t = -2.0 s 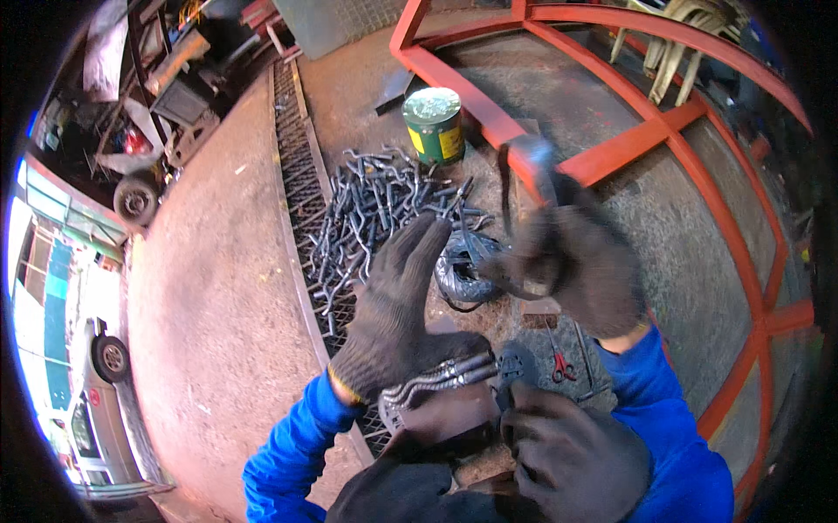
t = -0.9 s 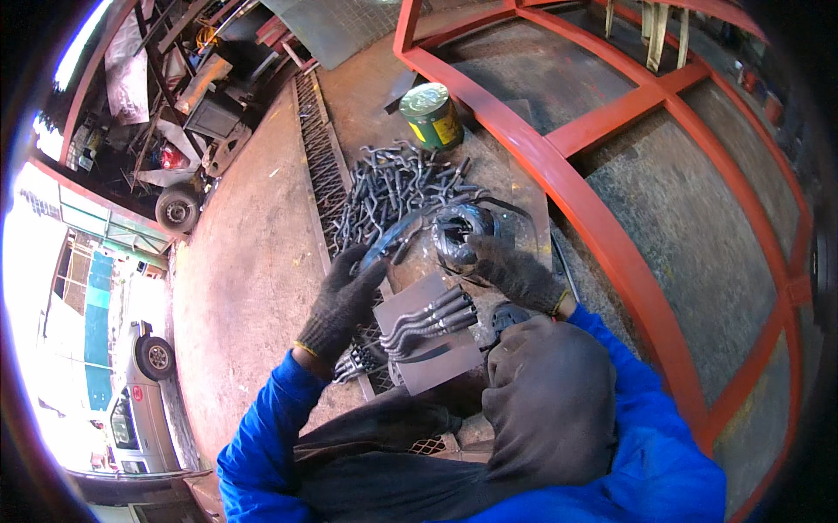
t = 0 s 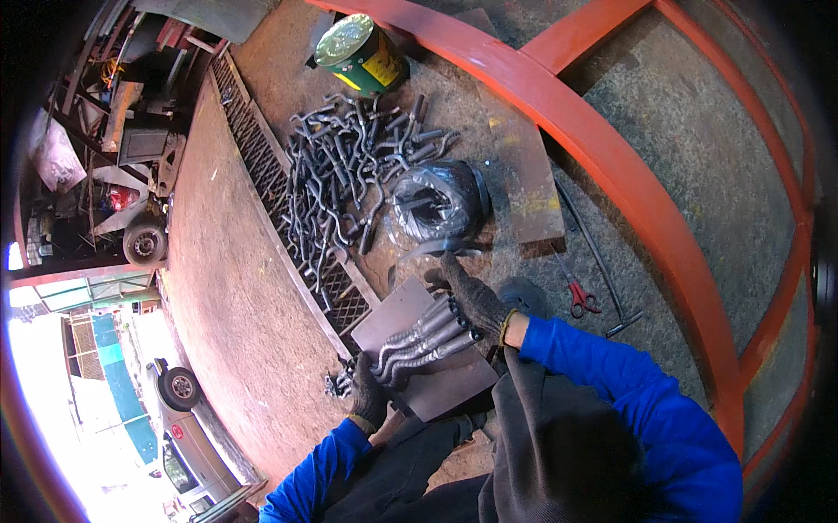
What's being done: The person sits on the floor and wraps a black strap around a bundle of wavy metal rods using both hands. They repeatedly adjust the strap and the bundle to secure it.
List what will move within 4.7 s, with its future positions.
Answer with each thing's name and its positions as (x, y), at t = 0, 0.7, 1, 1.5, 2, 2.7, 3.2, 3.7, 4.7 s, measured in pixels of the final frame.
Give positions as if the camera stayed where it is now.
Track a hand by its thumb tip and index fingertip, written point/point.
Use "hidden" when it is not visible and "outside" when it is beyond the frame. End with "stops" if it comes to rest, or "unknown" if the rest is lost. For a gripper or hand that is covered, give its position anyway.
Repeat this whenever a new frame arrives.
black plastic strap: (426, 251) (412, 253) (433, 256) (241, 325) (362, 336) (409, 320) (221, 250) (281, 209) (468, 261)
left hand: (360, 353)/(378, 355) (357, 351)/(375, 357) (292, 345)/(297, 338) (188, 406)/(193, 324) (292, 363)/(295, 268) (394, 346)/(413, 345) (232, 278)/(260, 259) (297, 266)/(319, 215) (429, 293)/(467, 266)
right hand: (446, 256)/(423, 280) (449, 247)/(425, 273) (479, 245)/(473, 238) (334, 329)/(286, 259) (383, 308)/(351, 241) (453, 259)/(456, 255) (399, 110)/(421, 65) (434, 323)/(422, 288) (414, 121)/(353, 122)

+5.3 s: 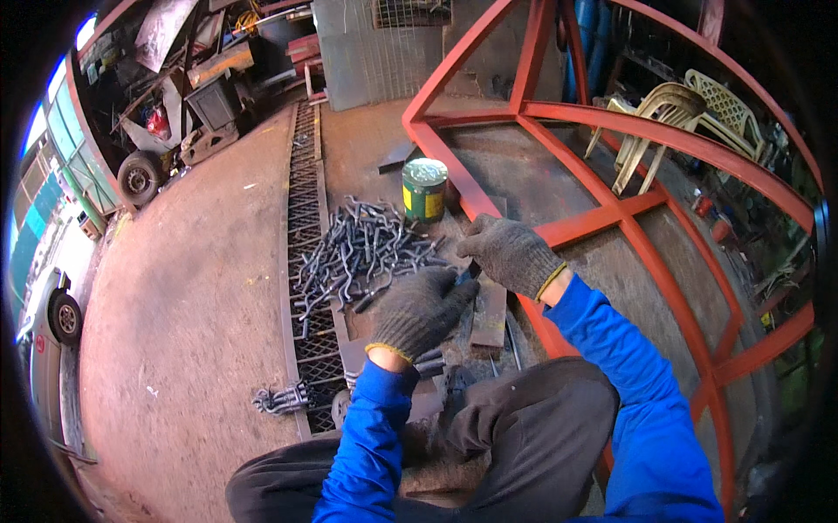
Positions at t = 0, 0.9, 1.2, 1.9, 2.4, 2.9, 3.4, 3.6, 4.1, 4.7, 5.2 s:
black plastic strap: (467, 273) (417, 273) (436, 274) (427, 271) (434, 261) (434, 264) (441, 268) (443, 276) (445, 268) (425, 265) (420, 251)
left hand: (476, 291)/(457, 295) (401, 251)/(401, 248) (395, 265)/(409, 252) (392, 261)/(397, 248) (421, 268)/(427, 252) (418, 262)/(411, 268) (425, 273)/(428, 267) (432, 277)/(438, 275) (439, 284)/(435, 267) (407, 280)/(410, 268) (395, 268)/(397, 262)
right hand: (474, 257)/(461, 250) (449, 297)/(449, 285) (466, 276)/(470, 260) (464, 255)/(456, 220) (456, 229)/(458, 220) (447, 256)/(438, 256) (449, 259)/(442, 255) (449, 262)/(444, 254) (467, 260)/(457, 253) (467, 241)/(445, 236) (445, 254)/(443, 223)

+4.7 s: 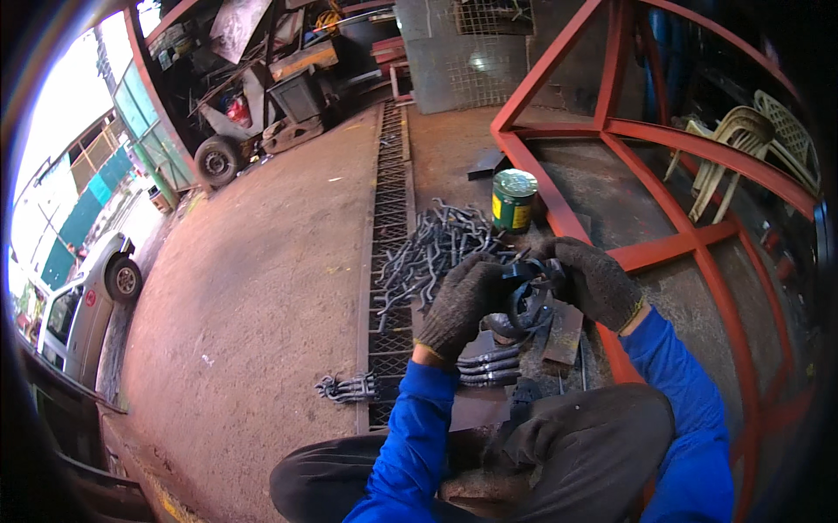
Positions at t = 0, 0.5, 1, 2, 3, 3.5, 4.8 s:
black plastic strap: (524, 275) (521, 260) (526, 253) (532, 276) (535, 268) (536, 261) (530, 263)
left hand: (505, 287)/(510, 276) (495, 274)/(497, 268) (508, 282)/(523, 270) (498, 309)/(498, 314) (498, 289)/(507, 290) (532, 276)/(538, 287) (526, 276)/(530, 280)
right hand: (566, 256)/(545, 248) (545, 265)/(544, 235) (549, 252)/(539, 245) (550, 253)/(542, 248) (574, 239)/(564, 237) (550, 267)/(553, 251) (546, 267)/(542, 253)

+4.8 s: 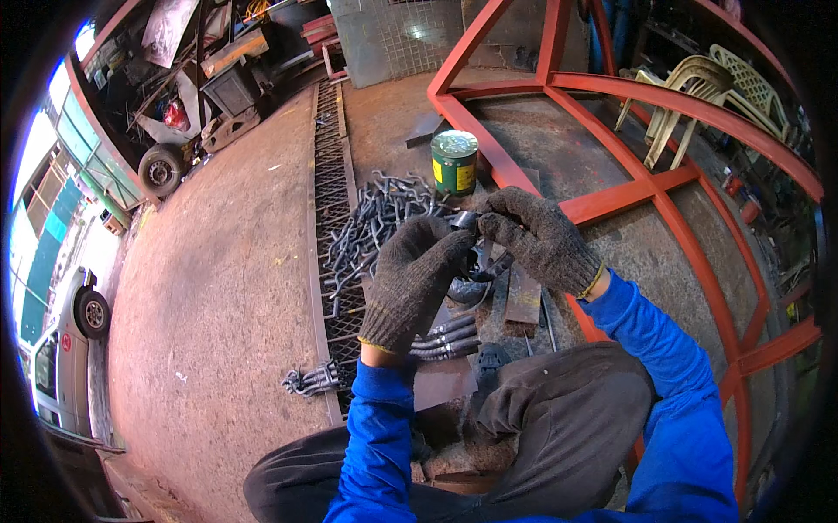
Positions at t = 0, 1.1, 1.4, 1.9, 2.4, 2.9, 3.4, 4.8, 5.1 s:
black plastic strap: (465, 225) (458, 219) (455, 215) (468, 226) (473, 226) (464, 226) (473, 228) (442, 210) (441, 253)
left hand: (461, 239)/(468, 242) (446, 235)/(452, 233) (443, 232)/(449, 229) (462, 248)/(457, 240) (469, 239)/(476, 229) (463, 237)/(476, 242) (482, 240)/(492, 242) (403, 213)/(433, 209) (386, 215)/(411, 206)
right hand: (484, 226)/(479, 212) (477, 236)/(476, 242) (484, 243)/(479, 240) (485, 245)/(476, 240) (488, 247)/(486, 238) (487, 246)/(481, 240) (495, 237)/(488, 241) (462, 278)/(451, 248) (457, 305)/(444, 285)

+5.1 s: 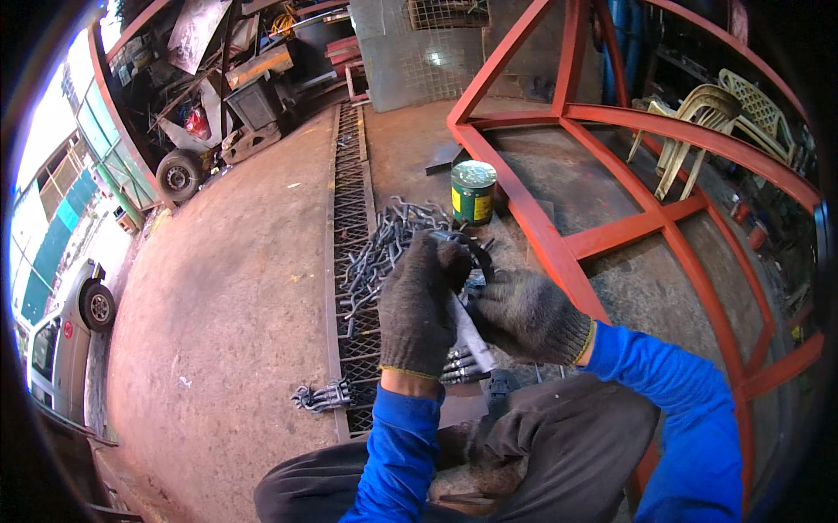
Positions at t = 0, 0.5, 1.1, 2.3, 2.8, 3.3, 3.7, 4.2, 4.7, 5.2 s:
black plastic strap: (467, 281) (468, 276) (507, 272) (495, 270) (480, 249) (476, 245) (500, 245) (493, 239) (476, 242) (484, 242)
left hand: (419, 243)/(441, 235) (436, 245)/(456, 248) (497, 285)/(507, 285) (457, 305)/(461, 286) (430, 265)/(427, 257) (433, 254)/(434, 268) (487, 305)/(480, 288) (470, 269)/(454, 255) (424, 256)/(424, 261) (430, 268)/(417, 251)
right hand: (479, 330)/(469, 311) (484, 341)/(474, 325) (547, 246)/(533, 225) (527, 268)/(524, 247) (531, 239)/(538, 221) (528, 242)/(541, 223) (554, 220)/(563, 214) (554, 219)/(565, 212) (533, 238)/(544, 224) (543, 224)/(555, 207)

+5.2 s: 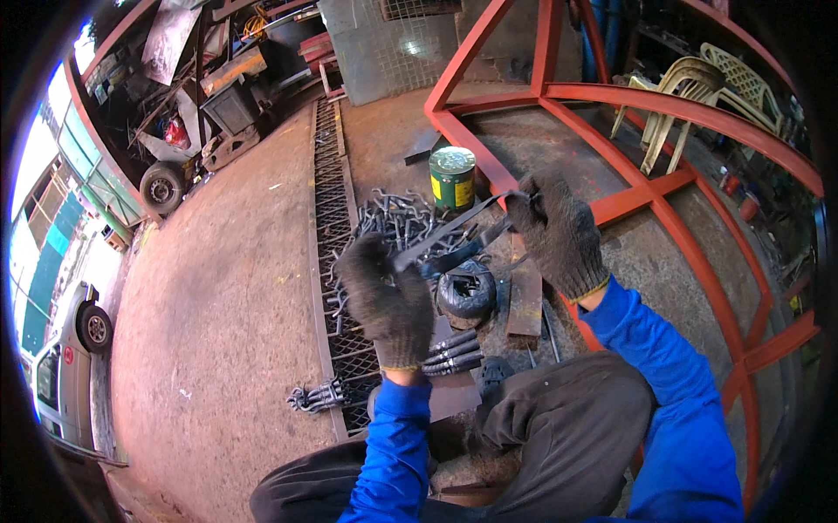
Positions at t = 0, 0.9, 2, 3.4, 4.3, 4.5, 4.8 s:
black plastic strap: (452, 230) (487, 299) (486, 350) (520, 331) (488, 349) (484, 355) (477, 349)
left hand: (398, 261)/(383, 246) (487, 305)/(470, 292) (485, 362)/(490, 370) (505, 347)/(501, 333) (469, 340)/(475, 326) (470, 341)/(479, 329) (461, 349)/(476, 339)
right hand: (513, 206)/(524, 188) (494, 297)/(489, 285) (496, 347)/(488, 337) (542, 339)/(531, 326) (508, 365)/(503, 358) (500, 355)/(499, 350) (481, 351)/(480, 352)

